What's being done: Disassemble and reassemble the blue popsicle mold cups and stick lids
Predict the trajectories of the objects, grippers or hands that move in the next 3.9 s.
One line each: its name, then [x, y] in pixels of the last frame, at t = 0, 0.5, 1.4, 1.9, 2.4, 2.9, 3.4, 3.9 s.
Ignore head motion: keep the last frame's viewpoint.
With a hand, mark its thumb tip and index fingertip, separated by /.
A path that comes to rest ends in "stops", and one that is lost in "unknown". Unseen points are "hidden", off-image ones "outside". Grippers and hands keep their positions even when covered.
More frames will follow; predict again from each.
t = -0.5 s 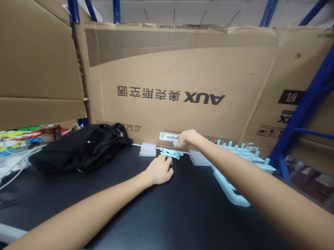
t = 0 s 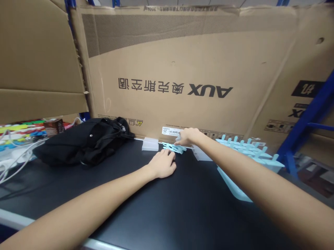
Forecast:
translucent popsicle cup: [180, 140] [202, 144] [155, 157] [148, 154] stops
translucent popsicle cup: [245, 171] [245, 171] [245, 171] [245, 171] [241, 170] [248, 171] [214, 143] hidden
blue stick lid: [245, 163] [245, 163] [245, 163] [245, 163] [242, 162] [250, 162] [213, 135] hidden
left hand: [175, 163]/[174, 161] [175, 162]/[174, 162] [145, 136]/[145, 135] [150, 148]/[148, 145] [151, 148]/[148, 144] [151, 148]/[149, 144] [150, 145]/[149, 144] [149, 145]/[149, 143]
right hand: [175, 144]/[181, 136] [205, 151]/[200, 141] [157, 164]/[152, 155] [205, 152]/[207, 141] [228, 170]/[244, 178] [232, 169]/[246, 176] [206, 147]/[205, 146] unknown

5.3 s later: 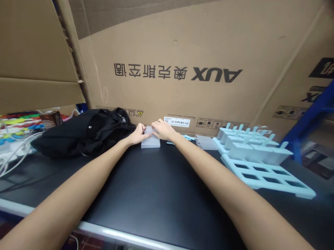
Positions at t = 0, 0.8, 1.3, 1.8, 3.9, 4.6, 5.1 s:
translucent popsicle cup: [276, 158] [276, 158] [276, 158] [283, 159] [165, 123] [151, 132] [152, 129]
blue stick lid: [280, 150] [282, 149] [283, 149] [290, 150] hidden hidden hidden
left hand: [150, 135]/[145, 129] [150, 135]/[152, 127] [150, 134]/[152, 128] [151, 132]/[151, 127] [146, 125]/[146, 126] [147, 128]/[147, 125] [146, 129]/[147, 126]
right hand: [153, 132]/[153, 129] [224, 126]/[222, 119] [280, 150]/[277, 153] [272, 158]/[277, 161] [163, 116]/[169, 117] [150, 137]/[150, 131] [162, 127]/[159, 124]

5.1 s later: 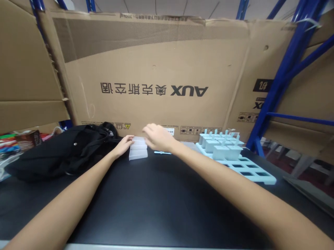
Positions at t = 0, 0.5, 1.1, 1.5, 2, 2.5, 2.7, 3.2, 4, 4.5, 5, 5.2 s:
translucent popsicle cup: [234, 153] [234, 153] [232, 154] [246, 146] [180, 136] [172, 132] [170, 131] [144, 145] [137, 143] [139, 143] hidden hidden
blue stick lid: [235, 147] [235, 147] [233, 148] [246, 139] [174, 136] [169, 133] [167, 133] hidden hidden hidden hidden hidden
left hand: [134, 141]/[135, 137] [135, 140]/[135, 136] [138, 150]/[138, 140] [139, 151]/[138, 141] [139, 151]/[138, 143] [139, 151]/[138, 142] [139, 150]/[138, 142] [138, 148]/[138, 142] [137, 143]/[137, 143] stops
right hand: [147, 138]/[144, 135] [238, 146]/[242, 143] [224, 156]/[234, 159] [236, 148]/[246, 145] [174, 139]/[180, 131] [168, 137]/[171, 130] [168, 136]/[170, 127] [148, 156]/[148, 146] [137, 156]/[133, 144] [221, 136]/[228, 132] [208, 154]/[222, 156] [208, 155]/[222, 164]

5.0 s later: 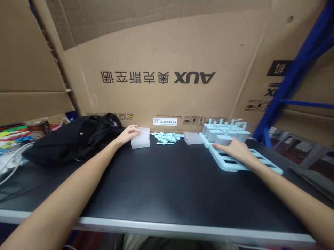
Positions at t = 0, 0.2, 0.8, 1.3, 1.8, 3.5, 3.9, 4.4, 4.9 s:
translucent popsicle cup: [223, 142] [222, 143] [221, 142] [221, 142] [222, 140] [181, 122] [190, 130] [195, 145] hidden
blue stick lid: [224, 137] [224, 137] [223, 136] [223, 136] [224, 133] [153, 139] stops
left hand: [140, 134]/[141, 132] [140, 134]/[141, 132] [139, 129]/[141, 129] [136, 126]/[139, 126] [139, 131]/[140, 130] [137, 129]/[140, 130] [134, 125]/[138, 127] [139, 133]/[140, 131] [138, 134]/[139, 131]
right hand: [212, 143]/[226, 145] [212, 145]/[226, 153] [213, 145]/[227, 153] [213, 144]/[226, 146] [214, 141]/[228, 138] [173, 124]/[180, 118] [188, 135]/[186, 126] [198, 151]/[195, 143] [155, 147]/[153, 137]

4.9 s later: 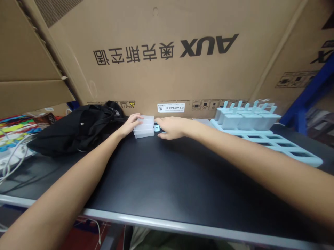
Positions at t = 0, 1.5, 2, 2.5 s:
left hand: [141, 122]/[143, 119] [142, 117]/[143, 115] [132, 106]/[137, 105] unknown
right hand: [159, 136]/[157, 124] [146, 137]/[149, 110] [146, 137]/[152, 107] [144, 139]/[148, 109]

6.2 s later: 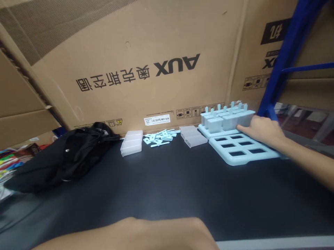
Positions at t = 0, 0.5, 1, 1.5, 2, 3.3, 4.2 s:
translucent popsicle cup: [245, 120] [250, 116] [224, 113] [193, 137] [190, 139] [170, 132] [185, 114]
blue stick lid: [247, 112] [253, 108] [224, 104] [189, 132] [187, 135] hidden hidden
right hand: [236, 124]/[251, 126] [238, 120]/[253, 120] [216, 117]/[224, 121] [190, 143]/[193, 141] [192, 146]/[191, 144] [171, 135]/[168, 128] [182, 121]/[185, 116]

